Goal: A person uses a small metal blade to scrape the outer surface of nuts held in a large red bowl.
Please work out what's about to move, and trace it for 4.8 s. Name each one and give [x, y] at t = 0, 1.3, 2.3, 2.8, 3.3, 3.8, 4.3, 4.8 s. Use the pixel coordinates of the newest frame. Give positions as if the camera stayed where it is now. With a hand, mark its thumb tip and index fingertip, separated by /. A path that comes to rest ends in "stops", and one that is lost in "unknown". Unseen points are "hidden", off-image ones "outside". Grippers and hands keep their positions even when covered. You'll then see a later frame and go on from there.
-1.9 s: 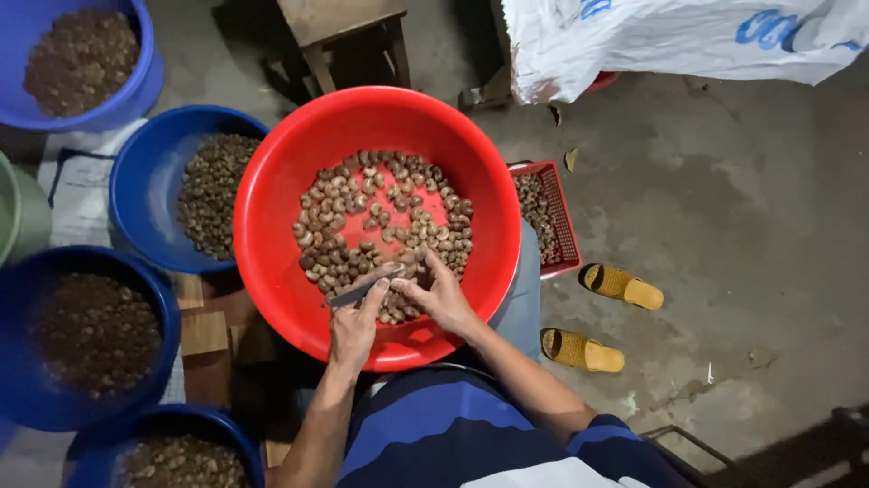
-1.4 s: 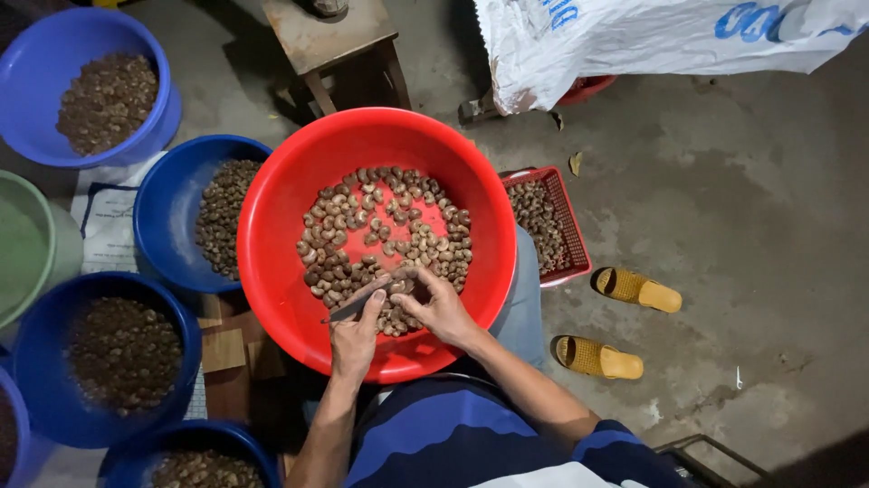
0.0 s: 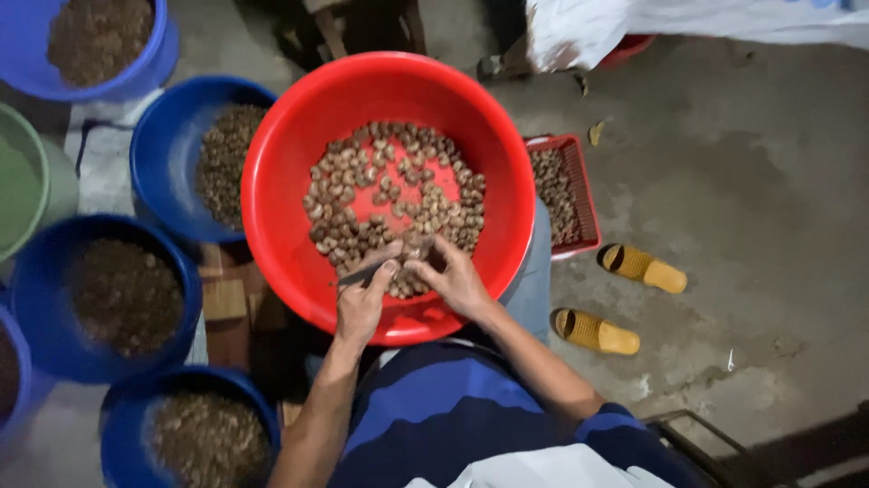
small metal blade: [365, 274] [361, 275] [346, 284] [339, 277] [360, 269] [350, 279] stops
brown cashew nut: [413, 253] [433, 243] hidden hidden hidden hidden hidden hidden
brown cashew nut: hidden hidden hidden [394, 219] [403, 247] [407, 255] [396, 265] [397, 263]
left hand: [398, 254]/[401, 251] [389, 264]/[396, 256] [368, 268]/[378, 264] [358, 265]/[371, 263] [382, 257]/[387, 249] [382, 267]/[388, 259] [371, 266]/[380, 255] [379, 265]/[386, 254]
right hand: [408, 264]/[413, 244] [425, 254]/[430, 232] [415, 218]/[409, 201] [396, 227]/[403, 216] [403, 255]/[402, 240] [401, 268]/[403, 247] [394, 279]/[392, 251] [395, 278]/[398, 248]

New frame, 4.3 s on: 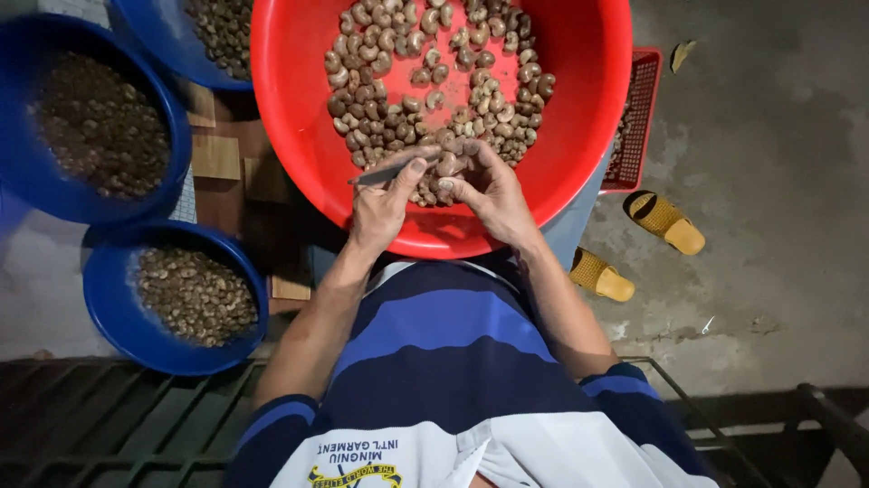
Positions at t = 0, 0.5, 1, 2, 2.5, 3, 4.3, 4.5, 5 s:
small metal blade: [390, 172] [396, 175] [401, 178] [404, 177] [407, 176] [405, 178] [305, 168] [306, 158] [302, 158]
left hand: [423, 161]/[434, 150] [432, 163]/[442, 150] [447, 170]/[454, 156] [441, 169]/[448, 159] [444, 164]/[451, 151] [439, 166]/[447, 150] [319, 148]/[320, 133] stops
right hand: [441, 182]/[445, 147] [441, 182]/[452, 145] [441, 180]/[458, 147] [442, 180]/[460, 147] [454, 170]/[448, 168] [453, 171]/[453, 143] [595, 133]/[642, 105] [592, 123]/[649, 90] [584, 81]/[637, 36]

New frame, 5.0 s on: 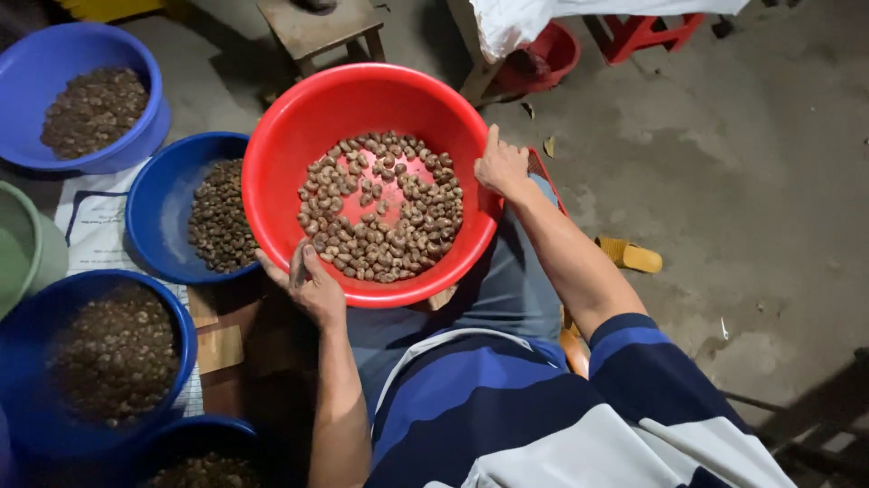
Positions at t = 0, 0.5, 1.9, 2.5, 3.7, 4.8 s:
large red bowl: [373, 186] [373, 184] [378, 189] [386, 186] [462, 201] [348, 346]
small metal blade: [300, 263] [299, 269] [278, 301] [287, 297] [359, 359] outside
left hand: [309, 250]/[304, 242] [305, 257]/[304, 246] [289, 279]/[303, 275] [296, 274]/[305, 274] [375, 325]/[378, 312] outside/[190, 478]
right hand: [479, 161]/[496, 126] [475, 153]/[490, 121] [468, 150]/[490, 118] [470, 153]/[483, 133] [549, 169]/[552, 171] [542, 275]/[558, 284]

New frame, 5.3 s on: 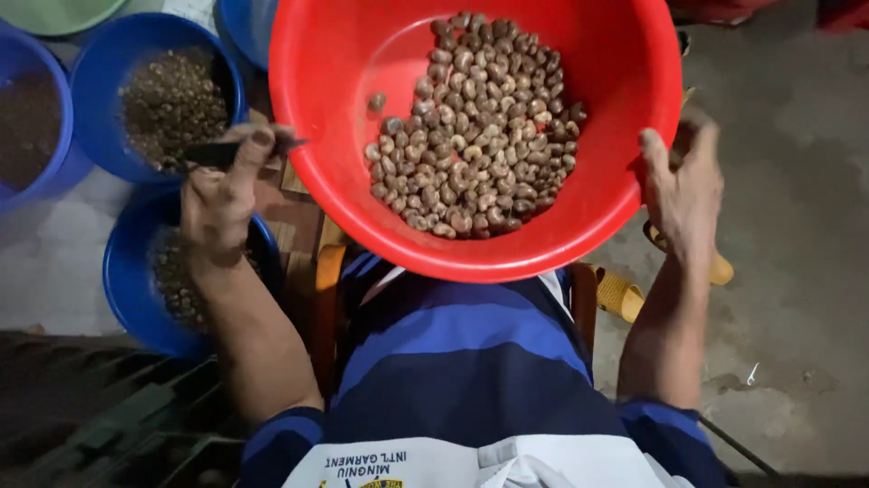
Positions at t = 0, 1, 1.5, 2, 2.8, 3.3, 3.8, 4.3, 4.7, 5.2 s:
small metal blade: [242, 150] [333, 153] [430, 213] [427, 214] [426, 212] [444, 212] [435, 208] [412, 197] [404, 189] [393, 189]
brown cashew nut: hidden hidden [525, 180] [497, 197] [493, 197] [508, 192] [558, 192] hidden hidden hidden
left hand: [267, 129]/[290, 139] [374, 140]/[384, 126] [468, 215]/[482, 186] [456, 216]/[476, 198] [474, 202]/[487, 188] [486, 207]/[496, 194] [476, 204]/[480, 191] [455, 185]/[466, 177] [434, 175]/[450, 161] [424, 176]/[441, 158]
right hand: [650, 126]/[672, 129] [435, 137]/[446, 124] [526, 190]/[535, 172] [495, 202]/[498, 173] [487, 209]/[498, 177] [501, 205]/[493, 176] [561, 200]/[572, 168] [738, 125]/[761, 113] [470, 149]/[471, 131] [453, 182]/[460, 173]

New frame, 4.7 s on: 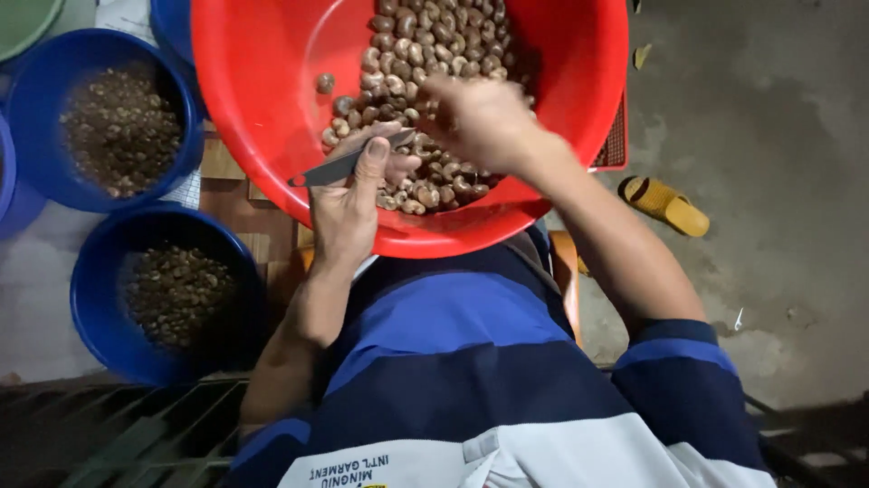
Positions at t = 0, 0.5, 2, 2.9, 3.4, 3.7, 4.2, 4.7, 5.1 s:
small metal blade: [350, 163] [339, 164] [367, 184] [379, 185] [365, 190] [359, 183] stops
brown cashew nut: hidden hidden [444, 148] [438, 164] [437, 169] [465, 159] hidden hidden hidden
left hand: [378, 142]/[397, 128] [368, 145]/[385, 125] [415, 171]/[422, 155] [415, 175]/[423, 159] [413, 178]/[419, 163] [410, 171]/[419, 161] [405, 161]/[415, 147] [401, 159]/[409, 145] [397, 159]/[406, 144]
right hand: [422, 120]/[421, 101] [413, 159]/[420, 149] [444, 163]/[442, 118] [435, 179]/[437, 130] [427, 188]/[433, 145] [456, 178]/[464, 136] [594, 173]/[593, 178] [681, 45]/[694, 21] [450, 124]/[415, 127]

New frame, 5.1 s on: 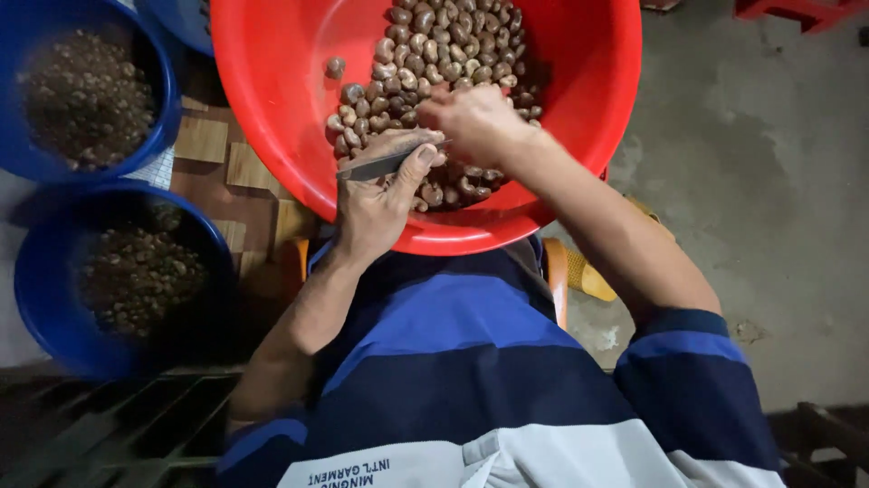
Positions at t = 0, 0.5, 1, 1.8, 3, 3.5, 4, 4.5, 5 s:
small metal blade: [387, 164] [381, 166] [407, 180] [403, 181] [408, 180] [407, 181] [404, 180] stops
left hand: [428, 150]/[436, 136] [420, 141]/[427, 131] [448, 171]/[456, 150] [452, 168]/[458, 157] stops
right hand: [460, 124]/[423, 124] [440, 144]/[432, 112] [459, 166]/[464, 125] [457, 174]/[464, 132] [460, 172]/[468, 134] stops

